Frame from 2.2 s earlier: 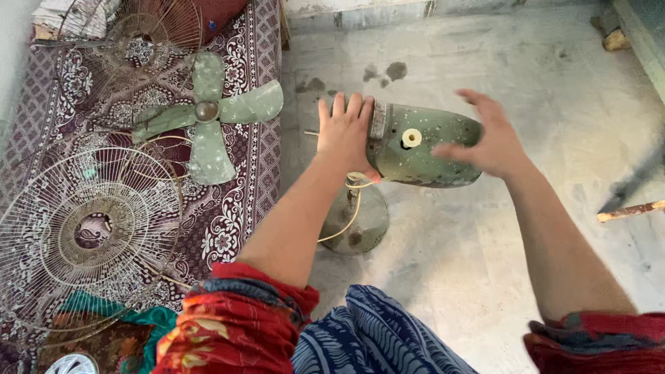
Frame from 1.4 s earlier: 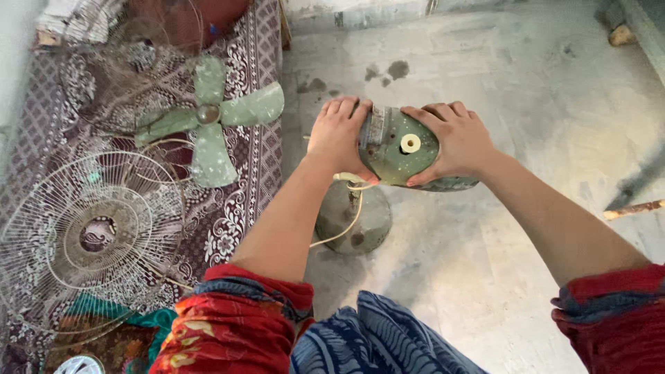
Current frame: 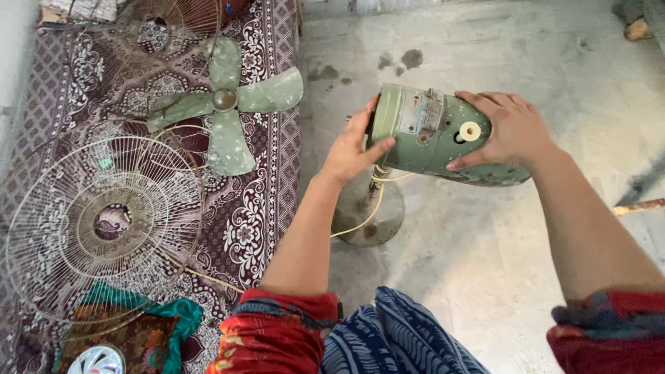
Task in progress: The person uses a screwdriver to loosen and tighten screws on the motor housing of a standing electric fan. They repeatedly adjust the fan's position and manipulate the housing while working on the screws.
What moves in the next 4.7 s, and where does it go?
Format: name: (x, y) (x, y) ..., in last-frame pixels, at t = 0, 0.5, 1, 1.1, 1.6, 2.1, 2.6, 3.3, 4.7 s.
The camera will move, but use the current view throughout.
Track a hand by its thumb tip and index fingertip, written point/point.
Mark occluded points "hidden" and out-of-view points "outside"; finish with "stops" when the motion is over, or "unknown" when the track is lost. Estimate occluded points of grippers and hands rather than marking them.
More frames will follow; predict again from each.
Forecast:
green standing fan motor housing: (449, 137) (444, 131) (445, 132) (444, 132) (413, 144) hidden hidden (451, 154) (459, 135)
green-handled screwdriver: hidden hidden hidden hidden (231, 331) (231, 331) (245, 299) (453, 192) (439, 158)
left hand: (393, 143)/(375, 95) (396, 169)/(368, 97) (399, 167)/(369, 102) (396, 168)/(368, 105) (292, 228)/(254, 196) (244, 331)/(210, 320) (233, 318)/(205, 299) (382, 180)/(376, 123) (416, 169)/(424, 93)
right hand: (455, 171)/(462, 95) (417, 153)/(426, 85) (416, 155)/(427, 88) (414, 156)/(425, 89) (289, 227)/(280, 215) (267, 304)/(261, 293) (268, 292)/(273, 276) (452, 182)/(452, 157) (453, 185)/(456, 173)

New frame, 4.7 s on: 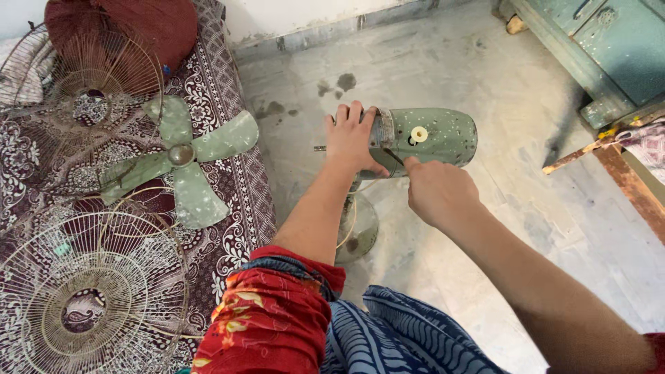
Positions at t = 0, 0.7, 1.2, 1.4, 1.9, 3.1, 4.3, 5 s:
green standing fan motor housing: (410, 139) (403, 139) (402, 136) (401, 137) (401, 137) (408, 139) (385, 174) (370, 156)
green-handled screwdriver: (405, 165) (384, 158) (380, 153) (381, 153) (389, 163) (472, 116) (461, 176) (385, 232)
left hand: (381, 178)/(370, 110) (380, 174)/(368, 105) (381, 172)/(370, 103) (382, 172)/(369, 104) (382, 172)/(370, 103) (406, 152)/(358, 107) (371, 136)/(326, 111) (385, 161)/(322, 112)
right hand: (418, 184)/(417, 173) (415, 178)/(397, 153) (410, 178)/(395, 150) (406, 170)/(400, 152) (417, 188)/(399, 157) (464, 127)/(471, 138) (407, 205)/(418, 200) (343, 244)/(347, 225)

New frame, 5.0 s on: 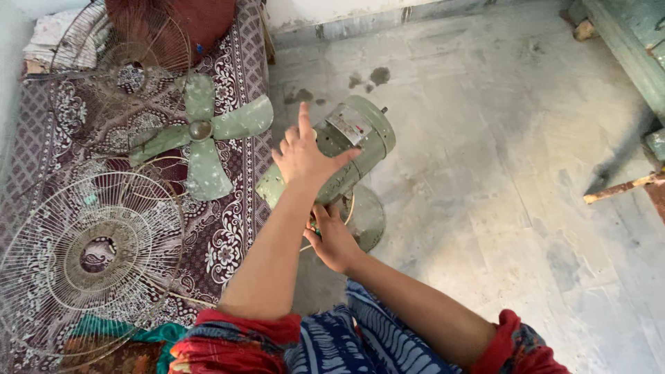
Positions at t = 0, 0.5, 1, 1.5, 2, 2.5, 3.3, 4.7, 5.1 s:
green standing fan motor housing: (330, 151) (324, 152) (325, 160) (320, 162) (320, 163) (316, 163) (315, 164) (311, 164) (310, 166)
green-handled screwdriver: (314, 221) (380, 205) (375, 164) (372, 164) (369, 158) (363, 156) (376, 153) (383, 154) (368, 157)
left hand: (355, 158)/(299, 104) (352, 176)/(308, 105) (355, 178)/(309, 110) (351, 179)/(327, 119) (353, 181)/(328, 119) (351, 184)/(327, 121) (351, 184)/(327, 122) (349, 164)/(333, 119) (352, 179)/(319, 122)
right hand: (304, 231)/(312, 214) (379, 229)/(379, 219) (386, 181)/(375, 162) (384, 184)/(374, 167) (390, 172)/(380, 159) (381, 167)/(384, 164) (381, 160)/(373, 154) (376, 160)/(371, 161) (367, 166)/(375, 164)

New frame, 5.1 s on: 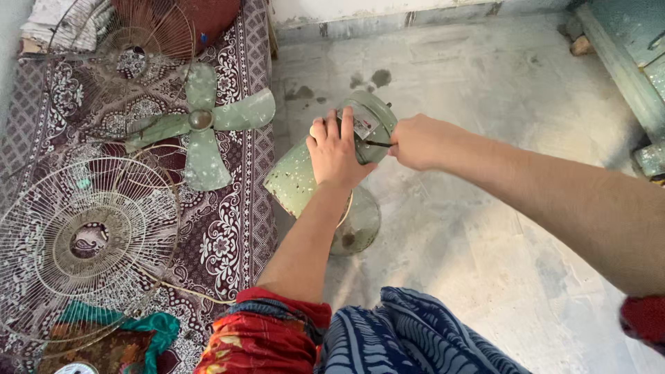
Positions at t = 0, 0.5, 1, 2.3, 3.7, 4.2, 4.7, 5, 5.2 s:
green-handled screwdriver: (392, 145) (385, 146) (391, 145) (394, 148) (398, 140) (410, 146) (408, 146) (409, 153) (408, 157)
left hand: (371, 168)/(345, 107) (372, 167)/(345, 106) (372, 166)/(344, 106) (382, 167)/(376, 119) (376, 165)/(334, 106) stops
right hand: (391, 154)/(397, 153) (414, 165)/(405, 149) (411, 154)/(413, 160) (394, 150)/(419, 166) (426, 145)/(429, 138) (404, 151)/(431, 160) (424, 157)/(428, 152) (409, 167)/(415, 160) (404, 166)/(406, 158)

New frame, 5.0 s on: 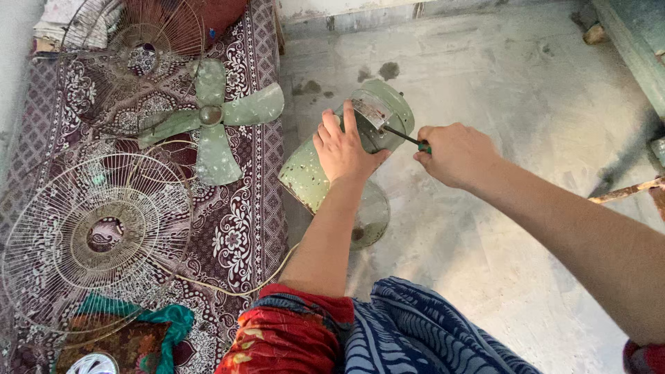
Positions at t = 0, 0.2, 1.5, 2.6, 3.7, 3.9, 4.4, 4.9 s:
green-handled screwdriver: (420, 143) (419, 148) (409, 137) (414, 146) (394, 132) (423, 146) (413, 164) (414, 163)
right hand: (420, 158)/(426, 151) (415, 157)/(416, 149) (408, 145)/(408, 147) (412, 157)/(404, 146) (423, 155)/(418, 152) (427, 159)/(418, 147) (408, 156)/(399, 153) (411, 155)/(399, 150)

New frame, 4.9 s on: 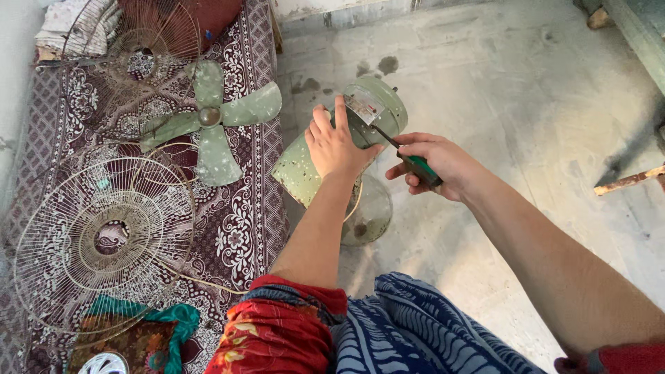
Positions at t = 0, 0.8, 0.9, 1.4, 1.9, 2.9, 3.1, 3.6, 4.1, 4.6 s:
green-handled screwdriver: (407, 155) (406, 155) (405, 155) (404, 157) (401, 156) (393, 135) (404, 138) (394, 131) (406, 136) (385, 132)
right hand: (404, 147)/(393, 142) (402, 147)/(392, 142) (402, 147)/(392, 143) (401, 149)/(391, 145) (402, 149)/(390, 143) (409, 151)/(406, 148) (405, 141)/(394, 136) (420, 145)/(414, 137) (408, 137)/(392, 133) (408, 154)/(396, 136)

